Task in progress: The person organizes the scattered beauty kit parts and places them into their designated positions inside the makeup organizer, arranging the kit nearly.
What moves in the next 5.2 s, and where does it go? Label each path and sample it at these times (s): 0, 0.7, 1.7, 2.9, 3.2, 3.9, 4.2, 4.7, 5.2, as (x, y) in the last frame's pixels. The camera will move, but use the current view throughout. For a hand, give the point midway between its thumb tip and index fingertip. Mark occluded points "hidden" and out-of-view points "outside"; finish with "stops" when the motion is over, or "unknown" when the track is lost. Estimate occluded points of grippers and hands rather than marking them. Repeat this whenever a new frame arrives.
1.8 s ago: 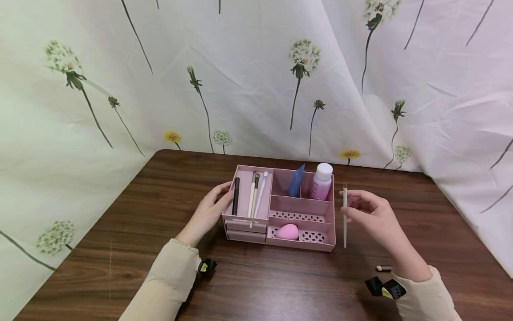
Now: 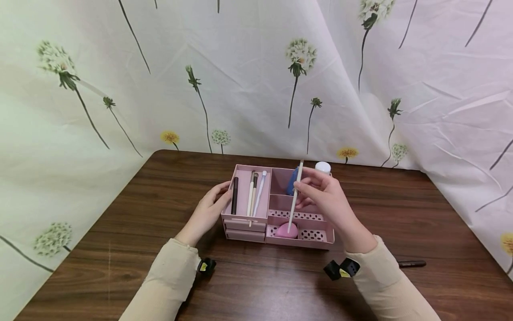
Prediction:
white makeup brush: (295, 196) (268, 184) (261, 187) (261, 194) stops
right hand: (285, 176) (260, 163) (252, 176) (258, 185) (265, 190) (287, 204) (294, 209) (312, 215) (327, 222)

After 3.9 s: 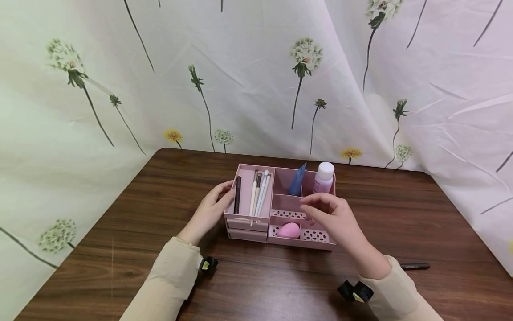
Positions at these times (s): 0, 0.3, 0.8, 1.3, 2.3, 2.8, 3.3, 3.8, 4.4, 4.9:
black makeup brush: (406, 267) (406, 267) (406, 267) (406, 267) (406, 267) (393, 266) (399, 264) (396, 260) (378, 236) (362, 229)
right hand: (291, 206) (298, 211) (315, 218) (330, 225) (370, 262) (379, 268) (389, 268) (384, 262) (366, 239) (351, 225)

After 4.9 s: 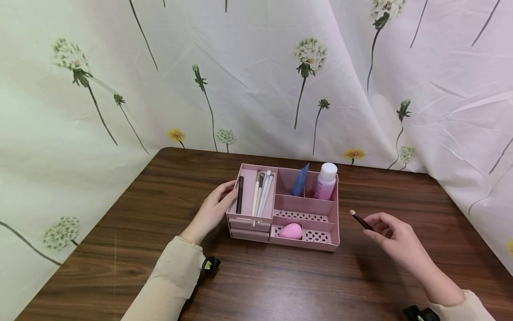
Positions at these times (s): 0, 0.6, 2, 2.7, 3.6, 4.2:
black makeup brush: (370, 229) (357, 224) (312, 209) (294, 202) (274, 197) (255, 190)
right hand: (353, 227) (342, 219) (302, 205) (284, 198) (267, 187) (245, 180)

